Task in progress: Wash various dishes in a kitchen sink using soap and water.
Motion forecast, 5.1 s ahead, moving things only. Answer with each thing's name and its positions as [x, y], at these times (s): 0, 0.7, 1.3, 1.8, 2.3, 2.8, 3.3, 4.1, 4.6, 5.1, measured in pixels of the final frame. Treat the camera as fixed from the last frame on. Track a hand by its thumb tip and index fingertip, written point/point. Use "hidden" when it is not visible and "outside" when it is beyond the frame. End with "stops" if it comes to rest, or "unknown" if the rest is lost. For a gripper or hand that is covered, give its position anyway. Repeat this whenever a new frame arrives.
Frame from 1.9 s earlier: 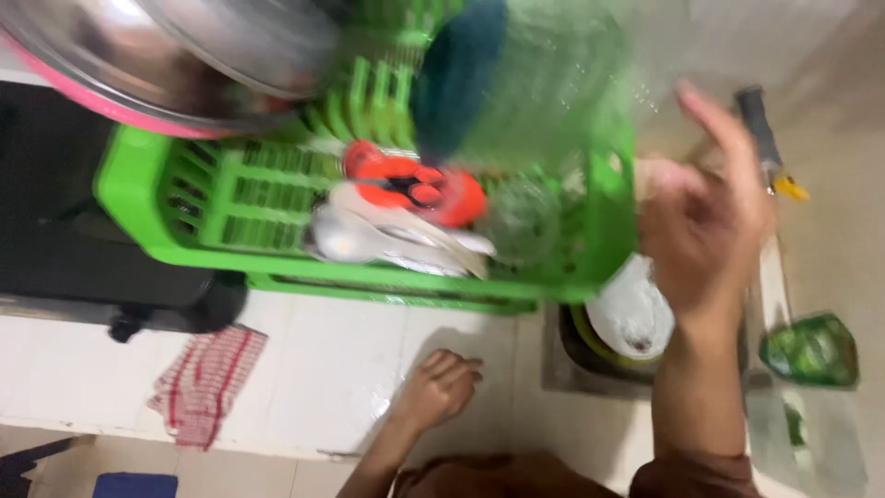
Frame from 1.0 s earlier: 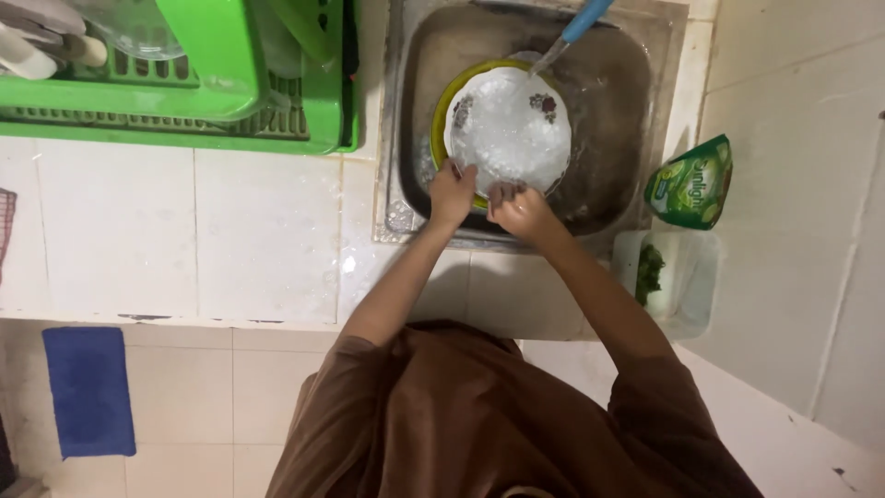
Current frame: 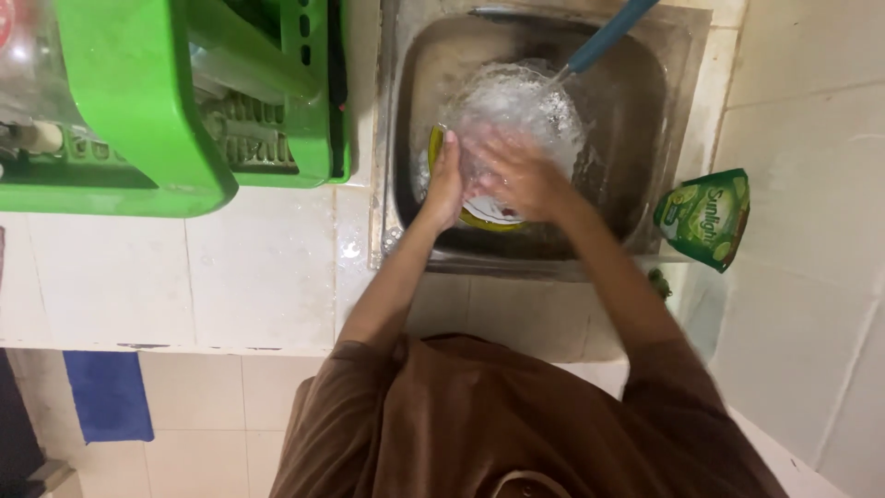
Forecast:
clear glass plate: [514, 136] [525, 148] [562, 95] [547, 95] [528, 119] [542, 103] [561, 96] [549, 96] [553, 104] [550, 88]
left hand: [455, 130]/[475, 132] [502, 179]/[510, 122] [537, 151]/[514, 108] [581, 161]/[605, 129] [481, 85]/[511, 100] [467, 101]/[504, 103] [490, 94]/[523, 103] [470, 89]/[507, 103] [482, 91]/[516, 103] [473, 78]/[513, 89]
right hand: [491, 168]/[488, 125] [543, 120]/[528, 116] [621, 149]/[608, 123] [615, 134]/[582, 113] [601, 64]/[590, 67] [548, 73]/[570, 27] [530, 61]/[548, 26] [507, 92]/[522, 44] [530, 73]/[544, 34] [510, 95]/[520, 43]

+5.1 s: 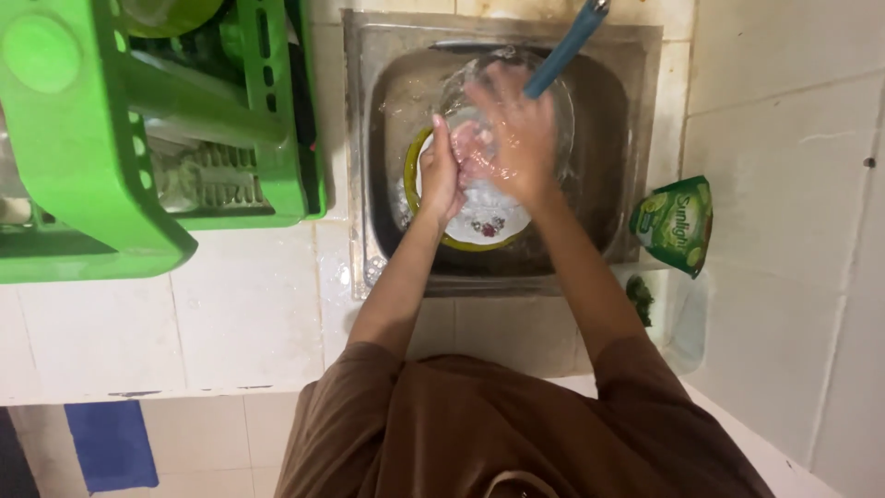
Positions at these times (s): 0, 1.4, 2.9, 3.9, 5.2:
clear glass plate: [506, 125] [498, 158] [485, 154] [486, 158] [497, 133]
left hand: [435, 117]/[478, 122] [450, 161]/[467, 127] [450, 189]/[453, 152] [440, 188]/[435, 140] [491, 118]/[454, 71]
right hand: [470, 133]/[473, 85] [549, 182]/[565, 132] [482, 152]/[483, 109] [450, 184]/[439, 143] [573, 159]/[543, 162]

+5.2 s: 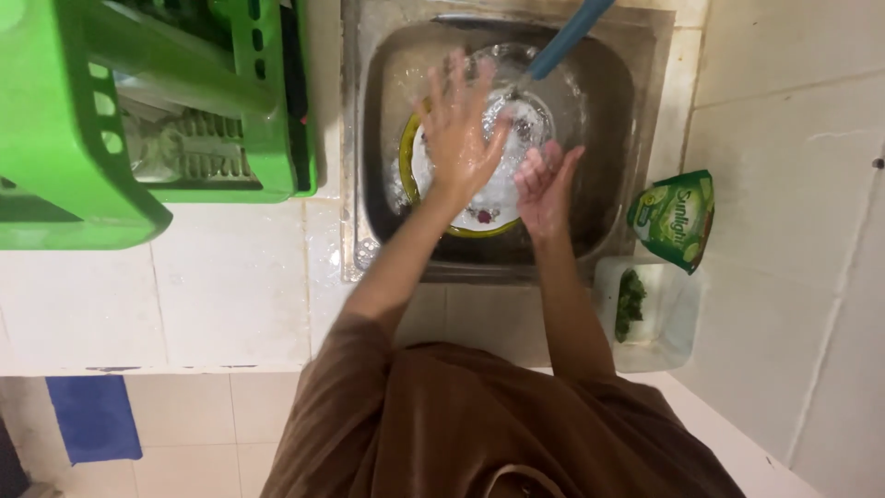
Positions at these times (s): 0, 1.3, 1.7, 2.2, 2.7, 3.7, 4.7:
clear glass plate: [506, 119] [507, 153] [507, 142] [512, 144] [500, 139] [490, 140] [507, 158]
left hand: [502, 103]/[467, 52] [477, 234]/[484, 179] [542, 95]/[522, 40] [441, 133]/[460, 123] [425, 136]/[456, 134] [421, 138]/[450, 136] [484, 197]/[509, 165]
right hand: [581, 150]/[551, 152] [573, 156]/[534, 120] [572, 175]/[553, 130] [502, 125]/[548, 85] [462, 177]/[455, 131] [464, 183]/[453, 140] [543, 147]/[515, 126]

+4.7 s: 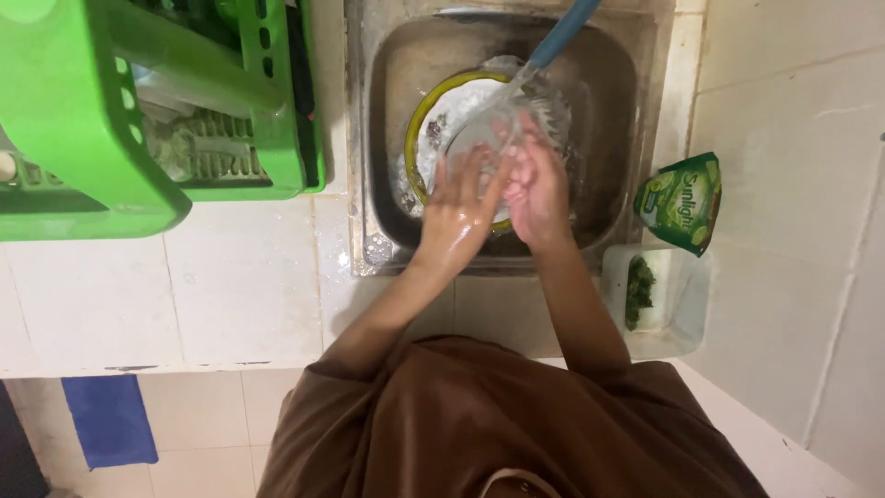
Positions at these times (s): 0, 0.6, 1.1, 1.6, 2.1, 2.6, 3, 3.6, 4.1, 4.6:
clear glass plate: [506, 147] [507, 113] [516, 98] [466, 143] [491, 146] [501, 140] [499, 135] [491, 132] [504, 139] [490, 130]
left hand: [484, 186]/[508, 152] [489, 141]/[452, 101] [526, 144]/[513, 98] [433, 111]/[438, 137] [491, 208]/[485, 168] [470, 103]/[471, 94] [438, 120]/[454, 108] [428, 130]/[443, 118] [442, 134]/[450, 123] [421, 126]/[443, 112]
right hand: [542, 133]/[513, 115] [590, 142]/[555, 169] [590, 135]/[554, 138] [524, 78]/[515, 98] [544, 150]/[524, 114] [571, 157]/[574, 117] [488, 146]/[510, 99] [464, 171]/[456, 130] [474, 126]/[500, 74] [463, 176]/[453, 129]

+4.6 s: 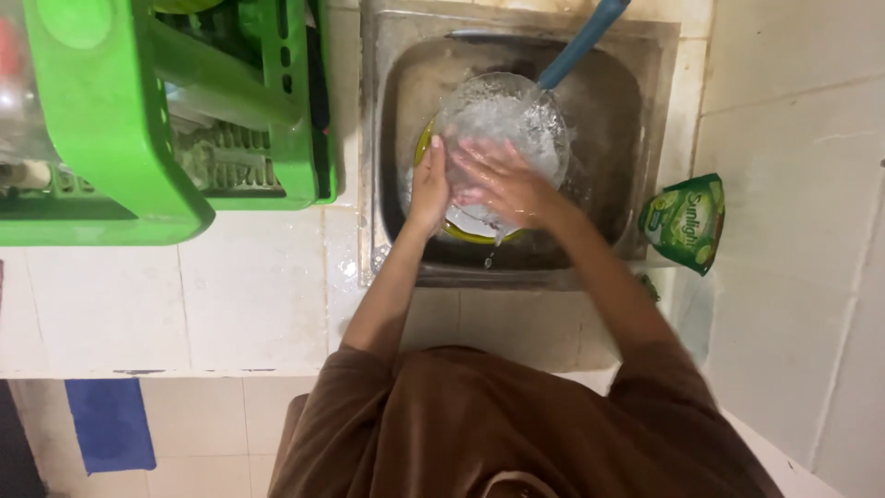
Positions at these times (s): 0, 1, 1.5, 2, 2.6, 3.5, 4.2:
clear glass plate: [501, 144] [502, 153] [531, 126] [513, 129] [501, 119] [495, 159] [510, 146]
left hand: [434, 139]/[455, 126] [462, 193]/[481, 159] [535, 136]/[538, 89] [558, 123]/[550, 87] [449, 102]/[466, 116] [537, 122]/[524, 73] [447, 133]/[474, 133]
right hand: [473, 188]/[465, 142] [538, 149]/[505, 136] [593, 147]/[561, 137] [581, 149]/[556, 160] [565, 134]/[541, 153] [551, 170]/[524, 148] [490, 154]/[498, 115]

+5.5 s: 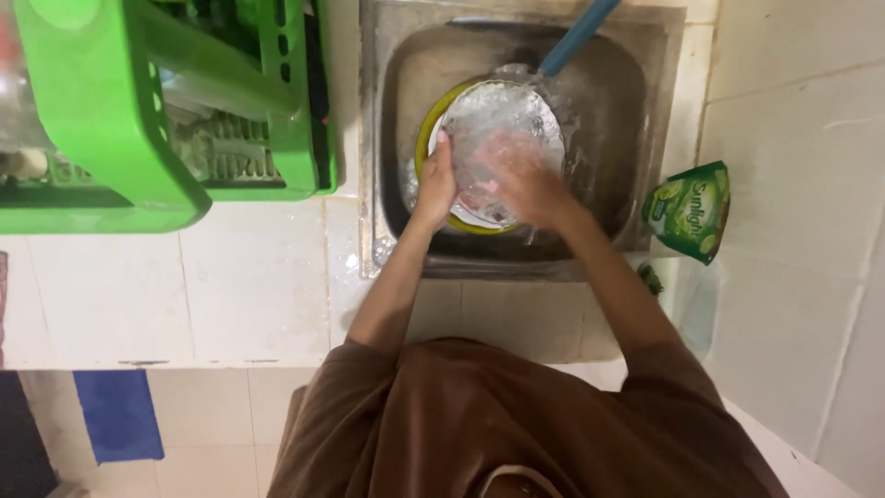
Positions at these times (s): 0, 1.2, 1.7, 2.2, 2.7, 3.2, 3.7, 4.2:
clear glass plate: [503, 151] [514, 153] [510, 129] [493, 135] [455, 124] [442, 154] [444, 229] hidden
left hand: [445, 135]/[472, 147] [441, 112]/[458, 93] [423, 129]/[472, 123] [453, 146]/[459, 133] [420, 167]/[415, 120] [405, 198]/[403, 148] [386, 301]/[375, 257] [211, 313]/[219, 292]
right hand: [486, 180]/[478, 144] [571, 152]/[570, 129] [552, 156]/[566, 128] [516, 146]/[553, 112] [529, 98]/[508, 107] [538, 192]/[525, 181] [503, 272]/[488, 209] unknown

